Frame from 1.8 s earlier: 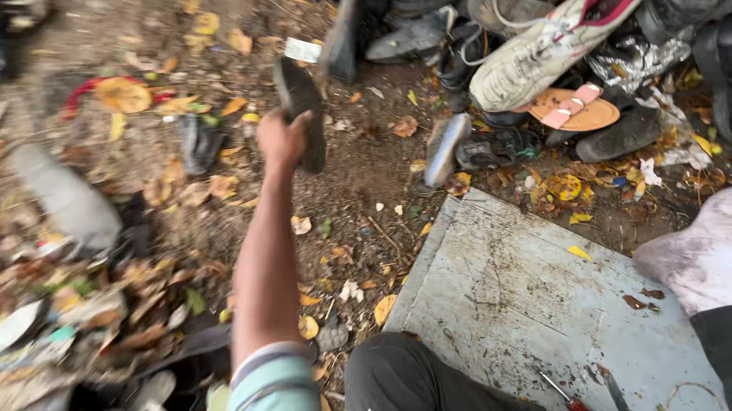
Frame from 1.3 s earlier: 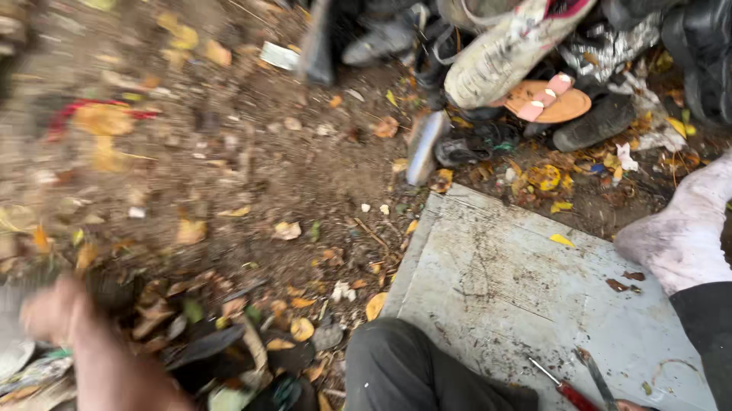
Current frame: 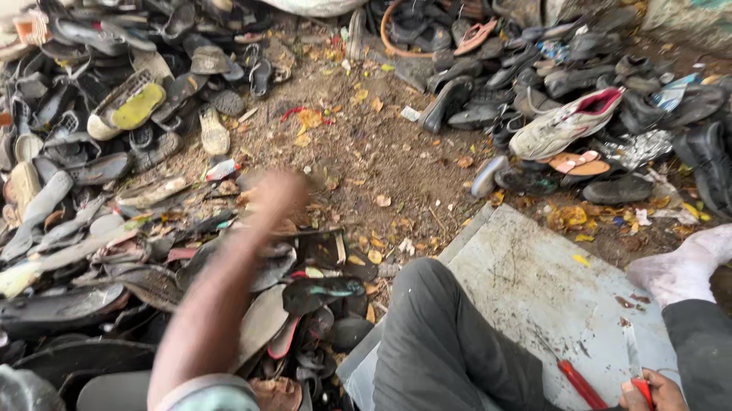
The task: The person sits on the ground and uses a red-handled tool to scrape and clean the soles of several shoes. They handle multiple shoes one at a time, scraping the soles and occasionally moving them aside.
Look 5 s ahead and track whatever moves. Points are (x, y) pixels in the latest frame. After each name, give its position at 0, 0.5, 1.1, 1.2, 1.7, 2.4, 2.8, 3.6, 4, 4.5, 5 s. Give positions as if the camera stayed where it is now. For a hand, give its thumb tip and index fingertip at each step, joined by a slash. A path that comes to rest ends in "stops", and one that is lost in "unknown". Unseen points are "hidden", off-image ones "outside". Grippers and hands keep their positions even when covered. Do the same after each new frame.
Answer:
red-handled knife: (637, 371) (613, 309) (586, 238) (567, 188) (554, 210) (640, 322) (607, 327) (598, 309) (597, 295) (596, 280) (599, 282)
small black shoe upper with green trim: (526, 180) (526, 180) (526, 180) (526, 180) (534, 232) (552, 288) stops
left hand: (301, 192)/(290, 181) (481, 191)/(465, 185) (517, 238)/(510, 233) (512, 233)/(509, 225) (488, 219)/(489, 221) (528, 290)/(530, 284) (552, 304)/(543, 279) (545, 305)/(538, 284) (542, 305)/(541, 284) (546, 305)/(542, 283) (540, 302)/(540, 278)

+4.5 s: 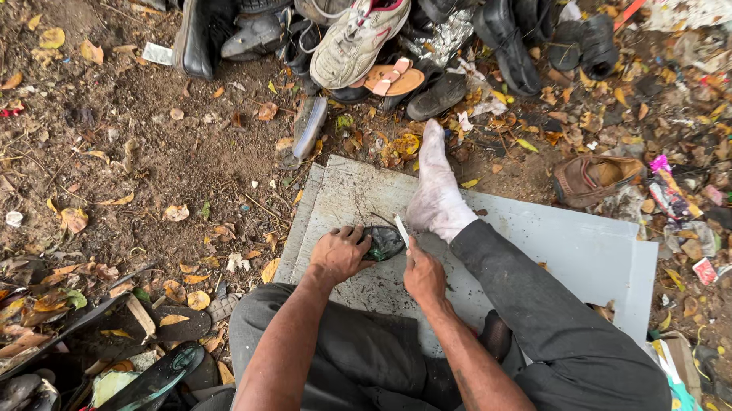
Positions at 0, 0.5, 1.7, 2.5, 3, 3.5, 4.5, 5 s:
red-handled knife: (405, 237) (407, 242) (421, 273) (408, 264) (399, 271) (400, 277) (396, 250) (391, 269)
left hand: (375, 266)/(366, 238) (370, 263)/(363, 232) (363, 270)/(367, 237) (362, 272)/(366, 239) (369, 276)/(368, 242) (373, 280)/(370, 246) (382, 259)/(364, 242) (387, 249)/(369, 240)
right hand: (409, 252)/(412, 236) (413, 261)/(414, 246) (436, 287)/(430, 272) (410, 271)/(407, 260) (402, 279)/(405, 266) (403, 285)/(406, 274) (395, 255)/(395, 247) (393, 272)/(392, 262)

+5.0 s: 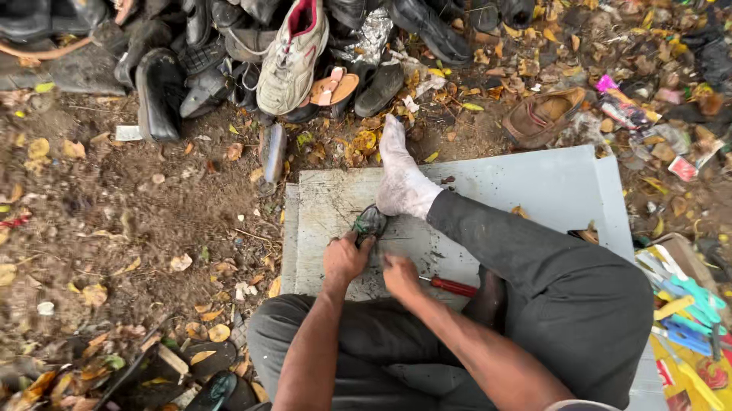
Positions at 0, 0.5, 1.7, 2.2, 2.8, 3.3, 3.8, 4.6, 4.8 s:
red-handled knife: (383, 258) (379, 266) (424, 308) (427, 284) (402, 256) (394, 257) (387, 251) (403, 284) (398, 265)
left hand: (370, 241)/(354, 237) (372, 241)/(357, 235) (362, 231)/(354, 237) (382, 251)/(364, 251) (379, 233)/(366, 250) (363, 234)/(357, 245) (368, 229)/(361, 241) (377, 230)/(363, 232) (379, 228)/(367, 235)
right hand: (386, 260)/(383, 251) (384, 272)/(379, 268) (436, 316)/(433, 314) (434, 298)/(433, 292) (413, 274)/(408, 258) (401, 273)/(401, 257) (397, 274)/(396, 257) (411, 293)/(406, 276) (408, 290)/(405, 279)

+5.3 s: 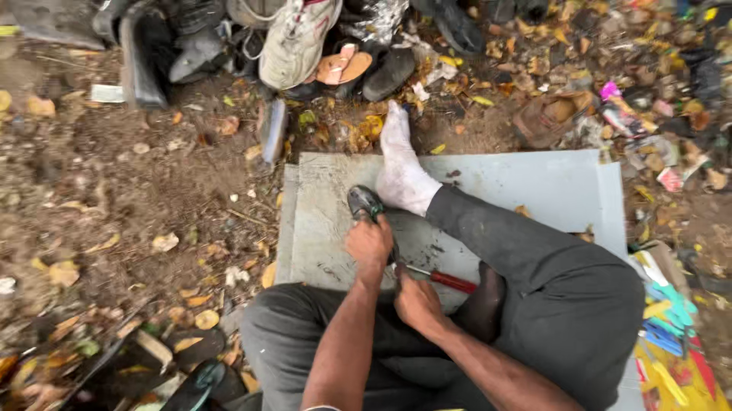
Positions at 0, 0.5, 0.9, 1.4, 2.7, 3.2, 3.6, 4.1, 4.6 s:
red-handled knife: (398, 265) (403, 271) (393, 273) (391, 264) (395, 265) (402, 235) (400, 245) (390, 254) (382, 236)
small black shoe upper with green trim: (368, 209) (367, 199) (366, 204) (359, 203) (363, 213) (364, 217) (366, 219) (364, 217) (362, 233)
right hand: (403, 280)/(398, 263) (401, 281)/(402, 277) (397, 281)/(396, 277) (397, 276)/(397, 270) (405, 259)/(403, 261) (406, 245)/(406, 240) (405, 252)/(405, 245) (393, 260)/(394, 256) (385, 243)/(385, 240)

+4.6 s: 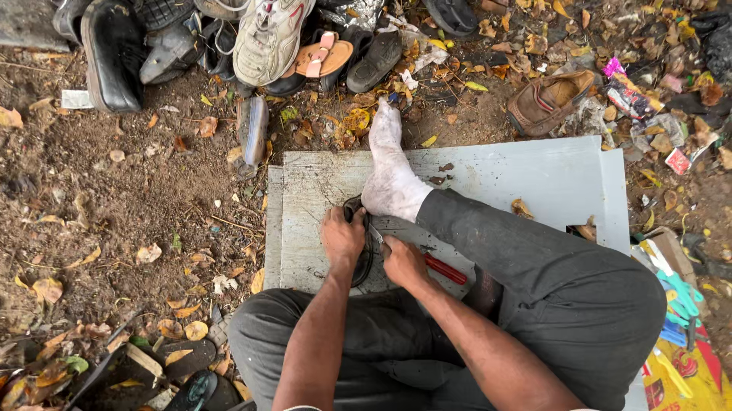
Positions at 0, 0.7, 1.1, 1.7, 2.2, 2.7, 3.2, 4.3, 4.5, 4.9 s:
red-handled knife: (380, 240) (387, 243) (384, 239) (382, 264) (379, 270) (374, 308) (423, 276) (394, 260) (387, 263) (379, 260)
small black shoe upper with green trim: (359, 237) (362, 233) (363, 236) (357, 236) (358, 225) (368, 232) (338, 226) (337, 228) (338, 232) (330, 222)
left hand: (364, 212)/(347, 220) (362, 206)/(350, 210) (366, 208)/(352, 219) (353, 202)/(342, 216) (351, 198)/(343, 214) (351, 197)/(345, 208) (311, 201)/(326, 200) (358, 230)/(306, 225) (359, 231)/(311, 225) (362, 228)/(314, 221)
right hand: (383, 247)/(383, 243) (391, 253)/(393, 250) (388, 249)/(391, 247) (386, 266)/(388, 261) (382, 281)/(384, 282) (378, 305)/(376, 302) (427, 295)/(424, 283) (404, 272)/(401, 257) (390, 267)/(385, 252) (384, 269)/(378, 253)

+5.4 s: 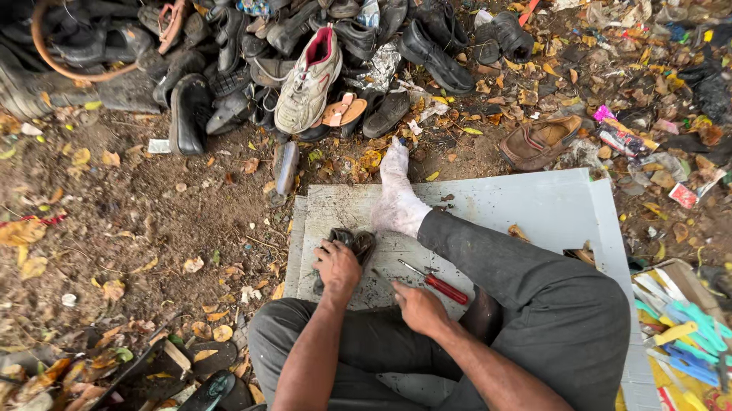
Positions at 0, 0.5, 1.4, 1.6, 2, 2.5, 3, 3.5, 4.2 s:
red-handled knife: (395, 285) (385, 275) (378, 258) (395, 258) (379, 258) (367, 276) (363, 274) (364, 266) (398, 275)
small dark brown shoe sole: (360, 249) (360, 249) (360, 249) (341, 265) hidden hidden hidden hidden hidden
tan sandal with pink strap: (343, 112) (343, 112) (343, 112) (343, 112) (343, 112) (343, 112) (339, 78) (327, 184) (310, 233)
left hand: (351, 261)/(332, 239) (328, 249)/(324, 245) (281, 277)/(268, 282) (356, 266)/(337, 239) (165, 260)/(140, 253) (297, 164)/(278, 147) (333, 110)/(334, 91) (323, 219)/(332, 205) (332, 225)/(312, 205)
right hand: (396, 297)/(389, 282) (395, 289)/(386, 267) (389, 279)/(388, 261) (399, 271)/(399, 256) (383, 273)/(383, 260) (368, 284)/(367, 266) (370, 289)/(370, 270) (370, 280)/(370, 266) (400, 295)/(401, 282)

